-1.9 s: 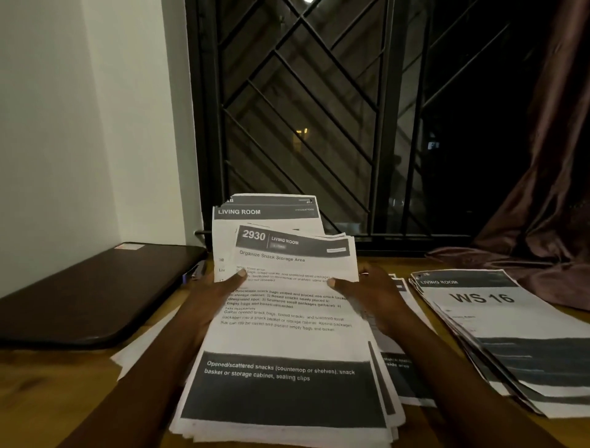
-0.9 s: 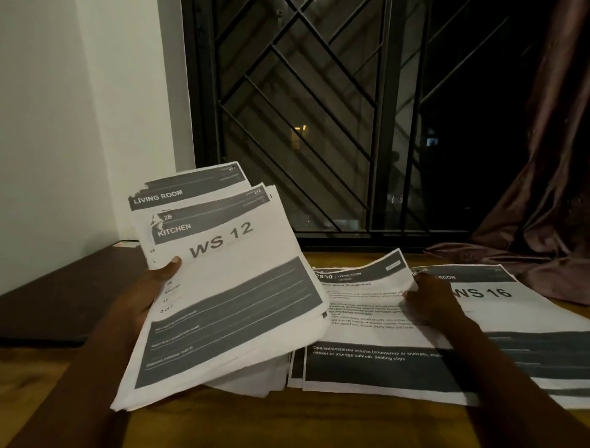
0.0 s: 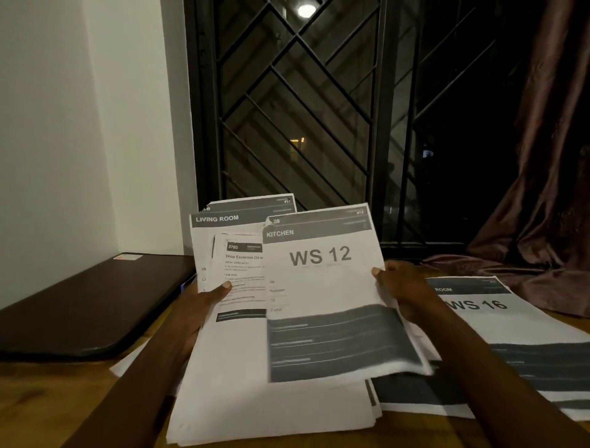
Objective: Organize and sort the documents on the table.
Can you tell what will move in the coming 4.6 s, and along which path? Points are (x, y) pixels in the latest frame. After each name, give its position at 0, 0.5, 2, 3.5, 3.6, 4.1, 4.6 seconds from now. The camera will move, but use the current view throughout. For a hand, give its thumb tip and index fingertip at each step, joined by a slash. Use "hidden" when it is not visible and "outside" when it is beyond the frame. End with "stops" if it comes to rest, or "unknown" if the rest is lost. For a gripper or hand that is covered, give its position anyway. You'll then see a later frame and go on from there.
stack of mixed printed sheets: (244, 333) (267, 323) (163, 249) (255, 306) (197, 310) (225, 302) (247, 296)
WS 12 kitchen sheet: (332, 291) (508, 327) (485, 332) stops
essential oil instruction sheet: (242, 319) (274, 323) (344, 268) (148, 373) (148, 373) (148, 373) hidden
thin-banded food preparation sheet: hidden hidden (136, 250) (273, 292) (285, 292) (269, 335) (251, 383)
post-meal dining table sheet: hidden hidden hidden (196, 249) (200, 259) (228, 277) (251, 292)
WS 17 living room sheet: (235, 220) (242, 225) hidden (197, 198) (201, 204) hidden hidden
left hand: (230, 287)/(233, 273) (232, 286)/(233, 274) (156, 265)/(156, 276) (215, 271)/(222, 254) (214, 272)/(220, 256) unknown
right hand: (374, 269)/(370, 274) (542, 297)/(545, 305) (385, 272)/(385, 275) (322, 261)/(325, 267) (335, 262)/(334, 268) unknown

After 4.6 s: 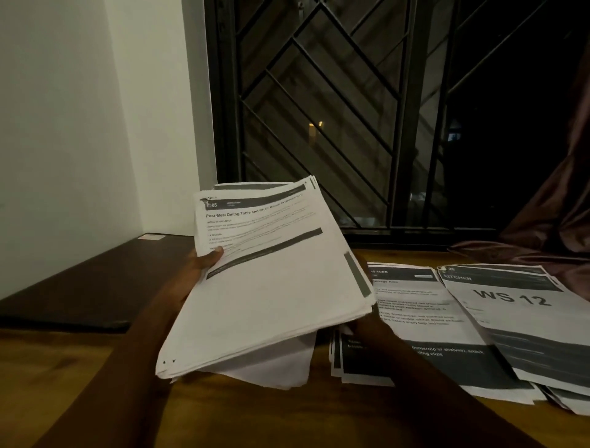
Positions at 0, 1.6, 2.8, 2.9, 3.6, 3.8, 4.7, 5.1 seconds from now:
stack of mixed printed sheets: (267, 277) (225, 234) (264, 274) (250, 267) (317, 300) (271, 297) (313, 299) (284, 296)
post-meal dining table sheet: (272, 272) (272, 307) (177, 334) stops
85 kitchen sheet: hidden (220, 229) (410, 284) (403, 294) (440, 353) (440, 353) hidden hidden
1206 living room sheet: hidden hidden (267, 270) (251, 263) (329, 291) (376, 294) (431, 346) (431, 346)
2641 kitchen sheet: hidden hidden hidden hidden hidden (276, 293) (319, 295) (401, 292)
left hand: (221, 250)/(227, 239) (195, 233)/(196, 244) (225, 240)/(224, 247) (207, 240)/(204, 246) (275, 260)/(281, 261) (269, 256)/(266, 256) (272, 247)/(273, 250) (255, 259)/(260, 255)
right hand: (340, 289)/(329, 281) (326, 281)/(325, 271) (458, 248)/(451, 267) (446, 280)/(455, 280) (374, 276)/(380, 273) (421, 265)/(416, 270) (368, 264)/(376, 265) (457, 261)/(450, 267)

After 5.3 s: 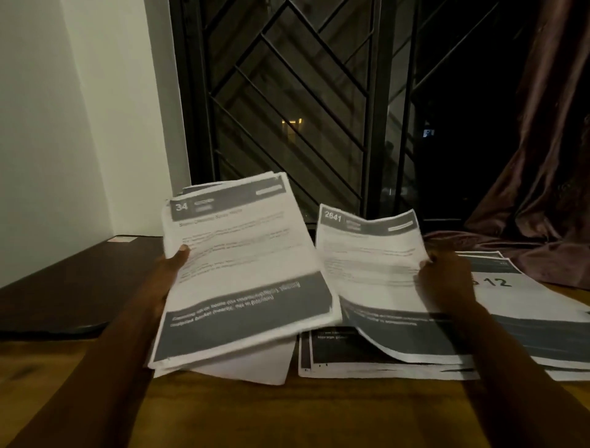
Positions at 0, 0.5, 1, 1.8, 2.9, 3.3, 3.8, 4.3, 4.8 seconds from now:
stack of mixed printed sheets: (244, 272) (270, 280) (242, 294) (247, 278) (207, 258) (167, 216) (227, 280) (186, 230) (202, 217)
2641 kitchen sheet: (383, 282) (387, 318) (387, 318) (387, 318) hidden hidden hidden hidden hidden
34 kitchen sheet: (244, 272) (270, 280) (341, 280) (384, 278) (383, 306) stops
thin-banded wiping instruction sheet: hidden hidden hidden (256, 274) (333, 261) (243, 293) (268, 379) (268, 379) hidden
sesame paste instruction sheet: hidden hidden (240, 290) hidden (225, 257) (185, 211) (245, 284) (326, 270) (245, 314)
WS 17 living room sheet: hidden hidden hidden hidden hidden hidden (163, 210) (186, 230) (202, 213)
left hand: (191, 247)/(204, 252) (217, 250)/(226, 254) (229, 258)/(234, 254) (209, 252)/(210, 245) (156, 236)/(165, 239) (131, 228)/(140, 237) (182, 244)/(185, 247) (146, 236)/(157, 234) (162, 237)/(175, 234)
right hand: (430, 263)/(426, 268) (364, 232)/(361, 250) (379, 255)/(372, 257) (423, 256)/(418, 256) (377, 247)/(377, 243) (305, 260)/(305, 252) (285, 227)/(278, 246) (357, 254)/(360, 255) (285, 271)/(299, 262)

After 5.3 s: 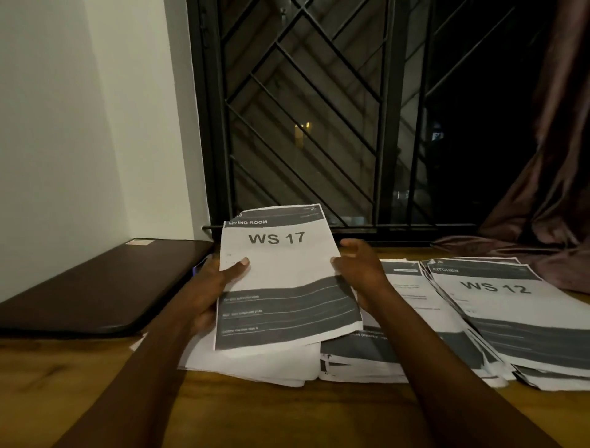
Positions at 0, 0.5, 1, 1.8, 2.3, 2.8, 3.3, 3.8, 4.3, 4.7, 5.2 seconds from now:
stack of mixed printed sheets: (284, 275) (443, 268) hidden hidden hidden hidden hidden hidden hidden hidden hidden
WS 12 kitchen sheet: (512, 312) (512, 312) hidden hidden hidden hidden hidden hidden hidden (403, 290) (388, 285)
WS 17 living room sheet: (284, 275) (461, 265) (552, 315) (536, 314) (588, 257) outside outside (558, 209) (440, 285) (499, 279) (560, 333)
stack of WS cover sheets: (512, 319) (512, 319) (512, 319) (536, 327) (582, 267) outside outside (530, 219) (426, 293) (401, 295) (386, 290)
left hand: (251, 263)/(255, 252) (400, 256)/(397, 238) (467, 279)/(428, 236) (477, 302)/(455, 281) (499, 271)/(461, 251) (522, 172)/(502, 156) (533, 176)/(501, 167) (489, 213)/(466, 206) (393, 271)/(385, 262) (371, 259)/(371, 255) (347, 254)/(348, 252)
right hand: (332, 258)/(342, 241) (505, 251)/(494, 241) (577, 276)/(589, 287) (538, 285)/(543, 287) outside outside outside (569, 189)/(579, 184) (464, 272)/(473, 269) (549, 278)/(549, 280) outside

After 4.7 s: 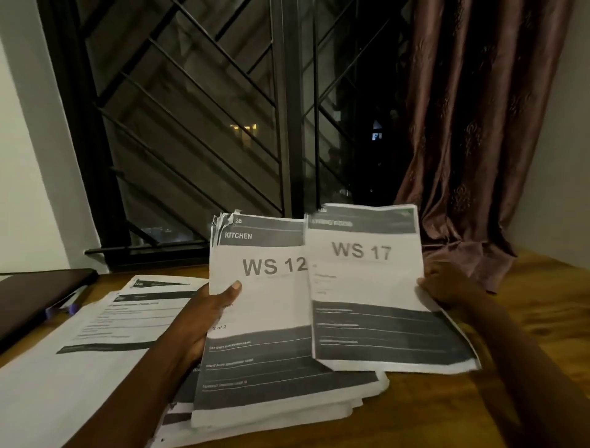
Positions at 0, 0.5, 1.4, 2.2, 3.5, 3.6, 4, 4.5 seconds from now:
WS 12 kitchen sheet: (272, 314) (258, 309) (257, 309) (259, 313) stops
WS 17 living room sheet: (373, 286) (429, 331) (448, 329) stops
stack of WS cover sheets: (272, 319) (260, 313) (261, 309) (266, 312) stops
left hand: (242, 281)/(247, 275) (219, 278)/(221, 275) (225, 280)/(224, 276) (223, 281)/(222, 276) (223, 279)/(221, 271) (225, 281)/(223, 272) stops
right hand: (419, 278)/(422, 279) (470, 310)/(486, 300) (328, 259)/(325, 261) (318, 265)/(317, 264) (325, 249)/(344, 225) (317, 255)/(326, 244) (325, 247)/(324, 247) (319, 261)/(323, 261)

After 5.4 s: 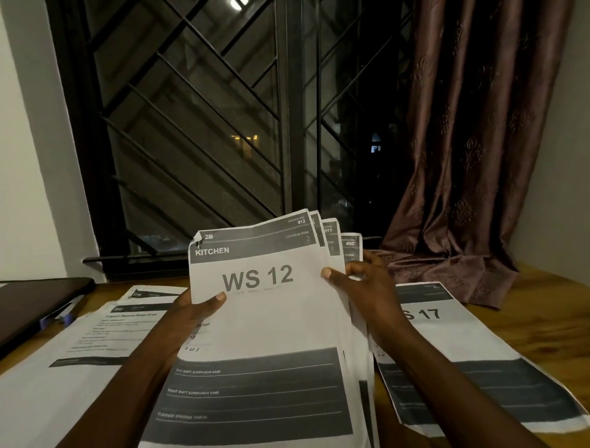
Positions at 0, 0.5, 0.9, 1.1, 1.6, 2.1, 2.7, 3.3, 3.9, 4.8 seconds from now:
WS 12 kitchen sheet: (261, 330) (259, 327) (270, 322) (274, 328) (270, 329) (242, 303) (243, 301) (250, 314) (236, 307) (243, 312)
stack of WS cover sheets: (267, 331) (266, 330) (273, 326) (274, 333) (270, 333) (251, 317) (252, 315) (261, 324) (252, 316) (256, 322)
WS 16 living room sheet: hidden (325, 237) (325, 233) (326, 229) (369, 259) (445, 343) (444, 365) stops
WS 15 sheet: hidden hidden hidden hidden hidden hidden hidden (351, 263) (435, 326) (470, 346)
left hand: (229, 287)/(221, 283) (225, 292)/(221, 283) (232, 296)/(230, 284) (244, 310)/(242, 286) (233, 303)/(232, 289) (197, 289)/(200, 274) (201, 290)/(209, 279) (212, 297)/(221, 290) (197, 290)/(202, 282) (206, 291)/(207, 283)
right hand: (321, 269)/(334, 279) (331, 269)/(350, 244) (331, 261)/(337, 270) (340, 250)/(340, 262) (425, 205)/(421, 208) (459, 287)/(464, 290) (338, 282)/(329, 284) (349, 280)/(340, 281) (437, 272)/(451, 258) (338, 292)/(330, 289)

